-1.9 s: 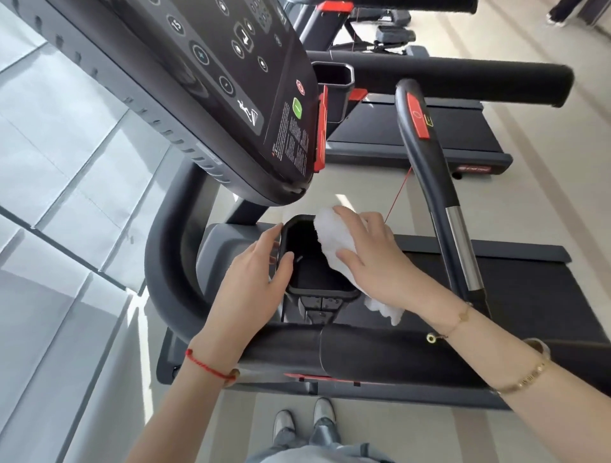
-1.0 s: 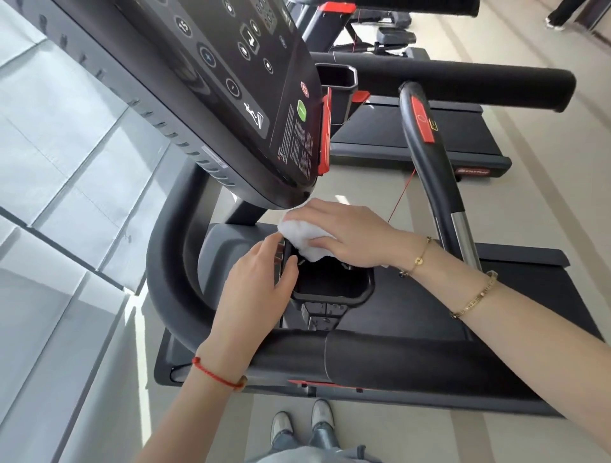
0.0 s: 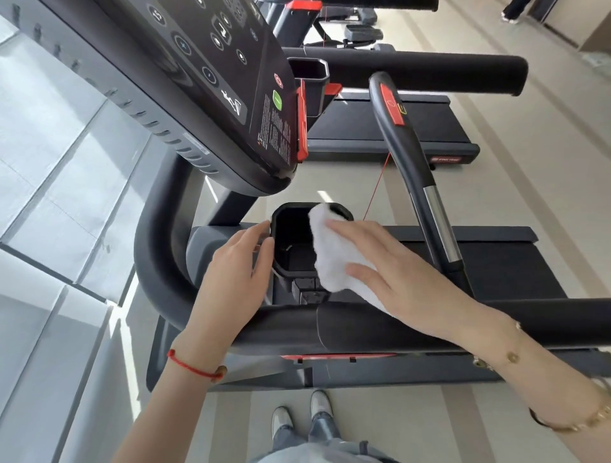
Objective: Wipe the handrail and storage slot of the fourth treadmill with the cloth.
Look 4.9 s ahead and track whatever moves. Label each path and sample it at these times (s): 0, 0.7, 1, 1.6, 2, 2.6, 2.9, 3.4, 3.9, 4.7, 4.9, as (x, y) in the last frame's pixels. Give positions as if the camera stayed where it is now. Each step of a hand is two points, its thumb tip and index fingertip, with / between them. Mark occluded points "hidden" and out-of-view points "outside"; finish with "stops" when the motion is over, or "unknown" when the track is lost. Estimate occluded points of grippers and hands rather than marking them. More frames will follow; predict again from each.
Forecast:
white cloth: (335, 256) (326, 260) (342, 265) (330, 218) (309, 217) (328, 226) (332, 225) (333, 231) (294, 215) (336, 229) (329, 222)
left hand: (268, 241)/(269, 221) (261, 244)/(269, 232) (263, 246)/(269, 232) (281, 233)/(273, 210) (281, 233)/(275, 211) (281, 232)/(275, 213) (281, 231)/(272, 211) (279, 232)/(272, 212) (279, 233)/(274, 214) (278, 231)/(270, 212) (278, 233)/(270, 211)
right hand: (345, 260)/(328, 223) (290, 280)/(299, 266) (343, 273)/(322, 257) (326, 214)/(314, 193) (312, 216)/(299, 195) (327, 223)/(325, 192) (331, 225)/(335, 194) (331, 235)/(338, 193) (295, 214)/(278, 197) (328, 228)/(341, 195) (325, 211)/(323, 188)

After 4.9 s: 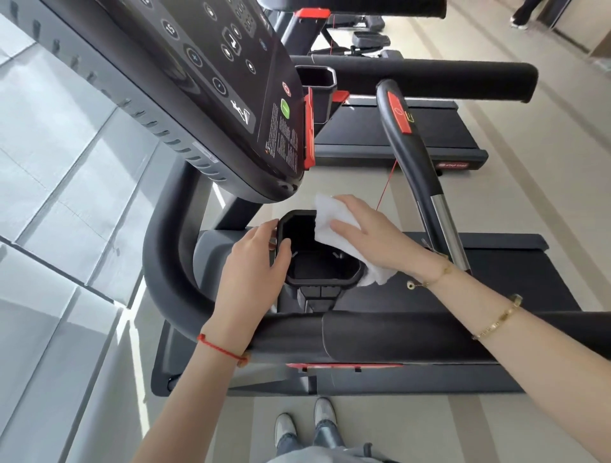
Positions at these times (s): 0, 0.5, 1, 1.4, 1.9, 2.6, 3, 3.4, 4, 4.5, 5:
white cloth: (336, 229) (336, 266) (331, 268) (339, 225) (326, 224) (295, 226) (339, 235) (345, 242) (344, 243) (311, 226) (314, 225)
left hand: (285, 240)/(277, 218) (268, 256)/(276, 238) (269, 255)/(278, 239) (285, 257)/(274, 233) stops
right hand: (332, 219)/(331, 196) (294, 286)/(304, 278) (296, 287)/(320, 285) (342, 227)/(331, 204) (324, 224)/(308, 195) (300, 226)/(280, 200) (334, 237)/(346, 198) (340, 245)/(359, 211) (338, 246)/(358, 209) (315, 229)/(306, 204) (314, 225)/(308, 202)

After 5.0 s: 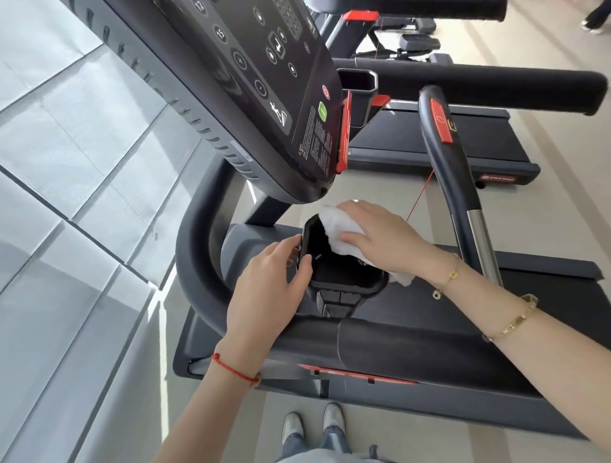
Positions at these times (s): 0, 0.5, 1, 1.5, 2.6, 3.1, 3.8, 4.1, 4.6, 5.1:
white cloth: (340, 230) (361, 246) (333, 232) (373, 246) (357, 281) (325, 236) (310, 242) (328, 233) (354, 236) (369, 248)
left hand: (308, 254)/(303, 231) (308, 255)/(300, 233) (308, 256)/(300, 233) (308, 256)/(302, 234) (294, 256)/(301, 241) (312, 252)/(303, 229) (305, 257)/(291, 243) (306, 256)/(294, 237) (311, 246)/(305, 221) (312, 247)/(304, 220)
right hand: (339, 230)/(336, 206) (355, 230)/(367, 210) (334, 229)/(327, 208) (371, 245)/(371, 213) (342, 299)/(359, 297) (324, 236)/(314, 204) (342, 229)/(295, 232) (329, 229)/(318, 209) (352, 228)/(352, 211) (359, 247)/(375, 225)

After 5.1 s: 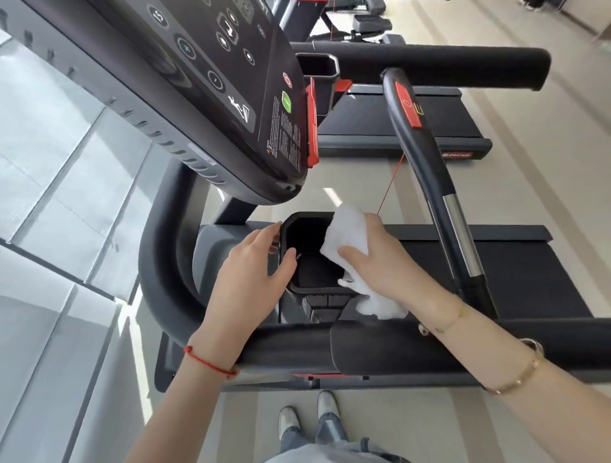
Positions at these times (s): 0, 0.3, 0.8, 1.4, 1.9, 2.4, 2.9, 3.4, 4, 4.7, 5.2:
white cloth: (349, 242) (366, 267) (341, 290) (345, 274) (348, 277) (334, 231) (335, 235) (350, 248) (348, 245) (353, 244) (360, 286)
left hand: (292, 249)/(280, 221) (275, 235)/(285, 224) (262, 240)/(281, 233) (259, 249)/(276, 238) (284, 253)/(279, 231) (291, 253)/(278, 226) (291, 252)/(278, 225) (292, 251)/(284, 226) (291, 251)/(281, 225) (290, 250)/(282, 226) (270, 254)/(283, 241)
right hand: (340, 243)/(353, 218) (363, 269)/(361, 229) (321, 303)/(344, 305) (266, 246)/(286, 248) (340, 281)/(334, 260) (329, 223)/(328, 209) (334, 227)/(330, 203) (341, 250)/(357, 213) (342, 241)/(354, 211) (343, 253)/(352, 221) (305, 299)/(325, 296)

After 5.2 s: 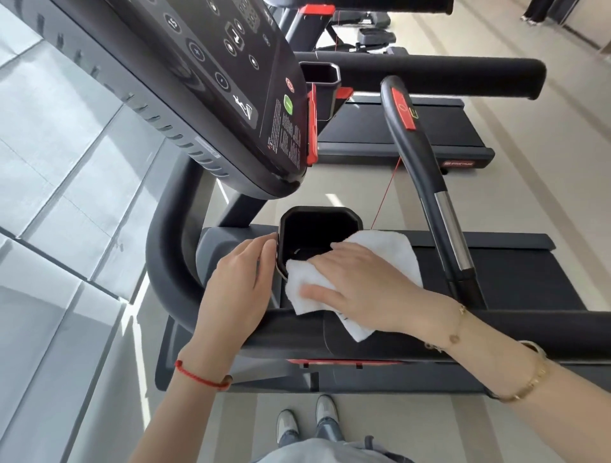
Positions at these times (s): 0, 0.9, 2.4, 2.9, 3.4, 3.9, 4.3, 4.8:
white cloth: (353, 275) (351, 260) (341, 235) (343, 237) (303, 225) (361, 267) (392, 317) (440, 336)
left hand: (268, 243)/(281, 233) (283, 245)/(278, 225) (290, 241)/(281, 218) (288, 241)/(281, 220) (289, 247)/(276, 221) (289, 268)/(281, 240) (279, 331)/(285, 301) (340, 342)/(346, 308)
right hand: (300, 285)/(320, 285) (345, 264)/(336, 249) (333, 223)/(335, 197) (337, 236)/(347, 210) (297, 222)/(280, 201) (354, 257)/(326, 232) (334, 349)/(327, 295) (376, 338)/(380, 304)

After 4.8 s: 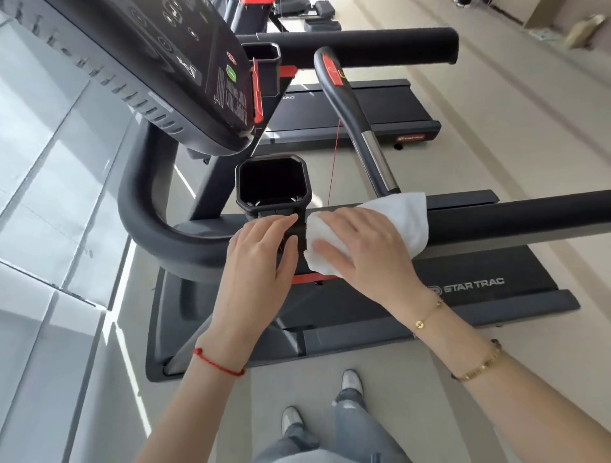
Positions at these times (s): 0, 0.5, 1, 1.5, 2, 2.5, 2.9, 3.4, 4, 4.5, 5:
white cloth: (368, 229) (463, 217) (518, 211) (516, 208) (541, 204) (558, 202) (566, 205) outside outside (547, 207) (486, 215)
left hand: (290, 240)/(292, 217) (374, 225)/(374, 215) (433, 212)/(430, 213) (431, 212)/(429, 211) (435, 212)/(431, 211) (451, 209)/(448, 208) (492, 206)/(485, 205) (567, 199)/(557, 201) (557, 199)/(546, 202) (469, 208)/(465, 214) (406, 218)/(407, 217)
right hand: (320, 238)/(323, 217) (423, 215)/(426, 205) (479, 219)/(474, 206) (478, 215)/(470, 207) (504, 198)/(503, 207) (521, 194)/(524, 206) (526, 208)/(521, 199) (600, 183)/(605, 197) (590, 184)/(601, 194) (516, 198)/(511, 203) (448, 219)/(438, 207)

